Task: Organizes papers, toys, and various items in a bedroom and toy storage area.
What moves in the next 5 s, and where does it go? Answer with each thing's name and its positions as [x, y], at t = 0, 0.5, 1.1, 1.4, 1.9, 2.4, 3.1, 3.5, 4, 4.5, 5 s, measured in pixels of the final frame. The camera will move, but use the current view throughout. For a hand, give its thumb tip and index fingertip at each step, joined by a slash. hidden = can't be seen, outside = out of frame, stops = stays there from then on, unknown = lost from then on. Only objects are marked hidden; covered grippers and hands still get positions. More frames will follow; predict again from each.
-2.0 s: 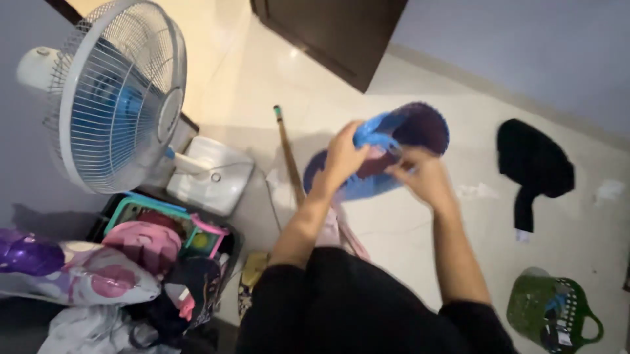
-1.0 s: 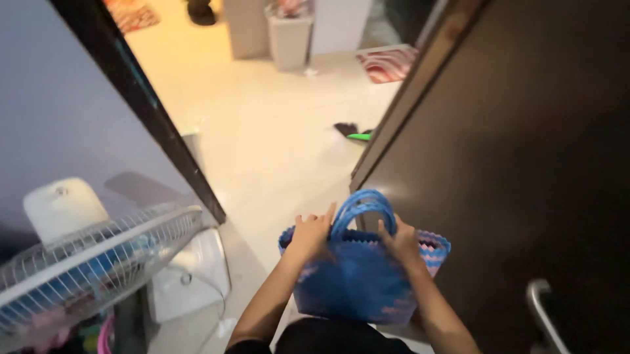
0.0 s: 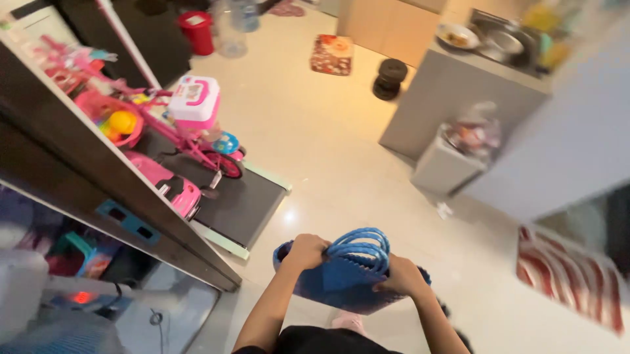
blue and pink woven bag: [349, 280] [355, 183] [304, 91] [280, 55] [221, 16] [153, 32] [109, 26] [105, 16] [108, 14] [107, 11] [98, 6]
red and cream toy kitchen: [59, 54] [59, 54] [59, 54] [59, 54] [59, 54] [59, 54] [43, 38] [33, 21] outside outside outside
left hand: [328, 258]/[329, 252] [329, 177]/[324, 171] [290, 83]/[276, 70] [271, 38]/[262, 36] [214, 9]/[207, 15] [129, 25]/[132, 33] [95, 26]/[100, 28] [103, 17]/[105, 20] [108, 14]/[111, 18] [109, 11]/[111, 15] [99, 6]/[102, 9]
right hand: [374, 286]/[377, 259] [368, 170]/[368, 165] [312, 85]/[313, 82] [285, 50]/[285, 47] outside outside outside outside outside outside outside

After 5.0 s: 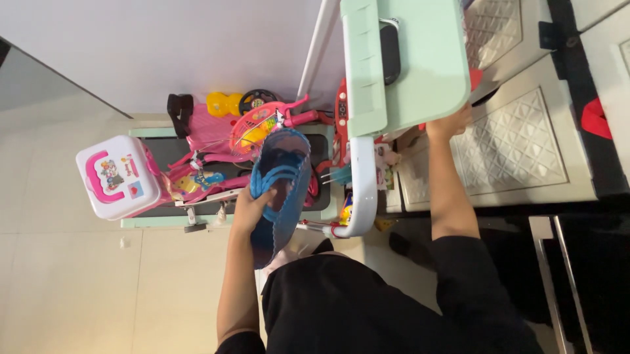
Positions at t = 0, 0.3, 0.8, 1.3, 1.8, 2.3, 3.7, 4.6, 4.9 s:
blue and pink woven bag: [280, 195] [296, 179] [313, 160] [382, 165] [383, 184] [386, 172] [383, 137] [341, 98] [345, 117]
red and cream toy kitchen: [374, 128] [328, 112] stops
left hand: [273, 192]/[270, 193] [309, 159]/[306, 162] [362, 129]/[363, 115] [400, 139]/[396, 132] [389, 126]/[389, 124] [378, 142]/[385, 133] [309, 166]/[312, 161] [273, 175]/[279, 171] [269, 171]/[275, 168]
right hand: [430, 98]/[463, 96] [359, 161]/[377, 135] [318, 203]/[336, 168] [372, 192]/[395, 169] [379, 225]/[416, 188] [411, 190]/[418, 191] [383, 134]/[397, 119] [373, 137]/[378, 134] [396, 147]/[398, 148]

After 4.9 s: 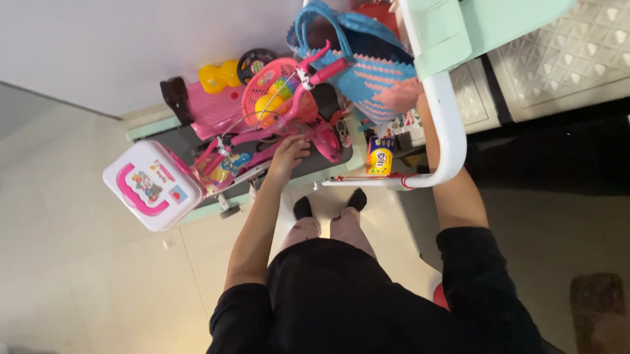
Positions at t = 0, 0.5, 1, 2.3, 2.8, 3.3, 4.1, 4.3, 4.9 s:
blue and pink woven bag: [362, 61] [419, 114] [506, 188] outside outside outside outside outside outside
left hand: [300, 142]/[304, 138] [307, 136]/[313, 132] [350, 123]/[352, 109] outside unknown
right hand: [426, 81]/[427, 82] [482, 153]/[492, 157] [590, 255]/[595, 263] outside [612, 68]/outside outside outside outside [438, 121]/[441, 111]

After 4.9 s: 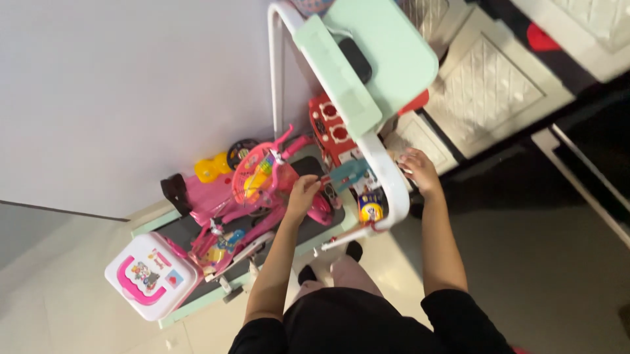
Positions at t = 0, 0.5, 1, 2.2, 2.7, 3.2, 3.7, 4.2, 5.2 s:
doll in blue dress: [352, 172] [352, 172] [366, 187] [303, 196] [312, 192] [293, 206] [279, 192] [274, 207] [270, 220]
pink children's bicycle: [251, 221] [251, 221] [251, 221] [251, 221] [259, 267] [260, 265] [260, 262] [258, 259] [263, 255]
left hand: [319, 184]/[317, 179] [348, 227]/[348, 225] [353, 197]/[343, 176] [263, 228]/[260, 223] [282, 196]/[272, 188] [287, 202]/[279, 193] [289, 205]/[281, 194] [289, 207]/[281, 196] [289, 213]/[278, 207]
right hand: [403, 158]/[405, 150] [389, 196]/[392, 194] [381, 184]/[390, 175] [304, 166]/[307, 155] [323, 152]/[321, 146] [305, 155]/[312, 144] [290, 151]/[292, 141] [284, 143]/[286, 135] [303, 146]/[304, 142]

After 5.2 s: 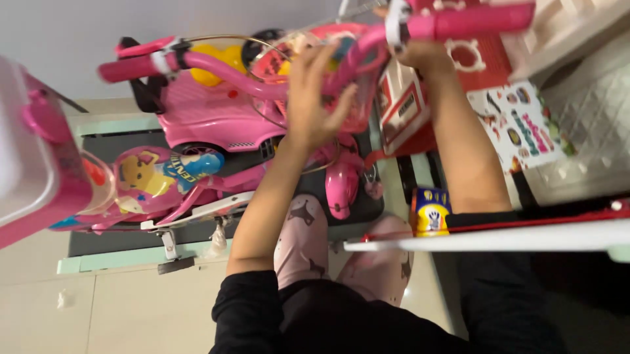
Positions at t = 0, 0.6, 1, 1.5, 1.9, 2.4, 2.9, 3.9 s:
pink children's bicycle: [251, 177] [248, 153] stops
small pink toy: [372, 185] [381, 190] [384, 196] [389, 208] [364, 195] [344, 183] [325, 177] [335, 176]
yellow and blue tissue pack: [431, 213] [431, 213] [431, 213] [442, 216] [434, 206] [507, 153] [473, 15] outside
white picture book: [519, 125] [519, 125] [519, 125] [519, 125] [519, 125] [519, 125] [519, 125] [580, 133]
left hand: [352, 92]/[338, 52] [339, 234]/[343, 228] [348, 238]/[354, 234] [381, 215]/[388, 199] [357, 198]/[361, 185] [341, 189]/[342, 171] [316, 178]/[318, 163] [337, 198]/[338, 198]
right hand: [396, 28]/[399, 22] [384, 195]/[381, 185] [384, 199]/[389, 197] [414, 228]/[443, 208] [441, 225]/[426, 225] [498, 219]/[553, 171] [454, 45]/[487, 16] [573, 178]/[576, 145]

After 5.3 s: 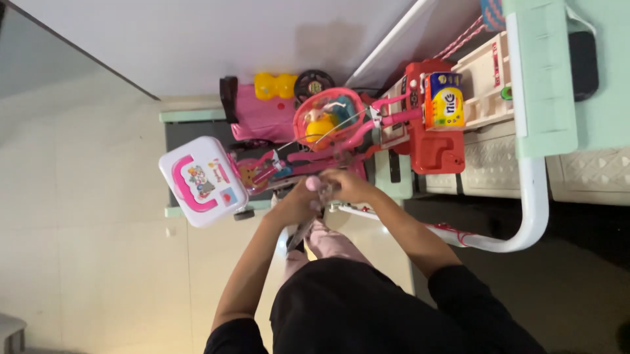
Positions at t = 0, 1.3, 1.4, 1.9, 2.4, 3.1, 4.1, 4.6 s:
white picture book: [300, 231] [225, 268] [213, 265] [196, 262] [196, 275] [281, 196] [330, 169] [319, 134]
white and pink toy case: [204, 181] [204, 181] [207, 178] [205, 184] [214, 187] [334, 116] [368, 102] [368, 60]
left hand: [318, 211]/[325, 193] [190, 226]/[182, 227] [187, 220]/[179, 223] [197, 212]/[207, 217] [205, 216]/[211, 209] [310, 142]/[313, 140] [347, 126]/[347, 122] [348, 82]/[342, 91]
right hand: [324, 199]/[319, 182] [257, 169]/[256, 157] [240, 187]/[244, 170] [226, 196]/[246, 169] [246, 201]/[255, 169] [448, 135]/[444, 134] [447, 119]/[454, 120] [449, 142]/[449, 153]

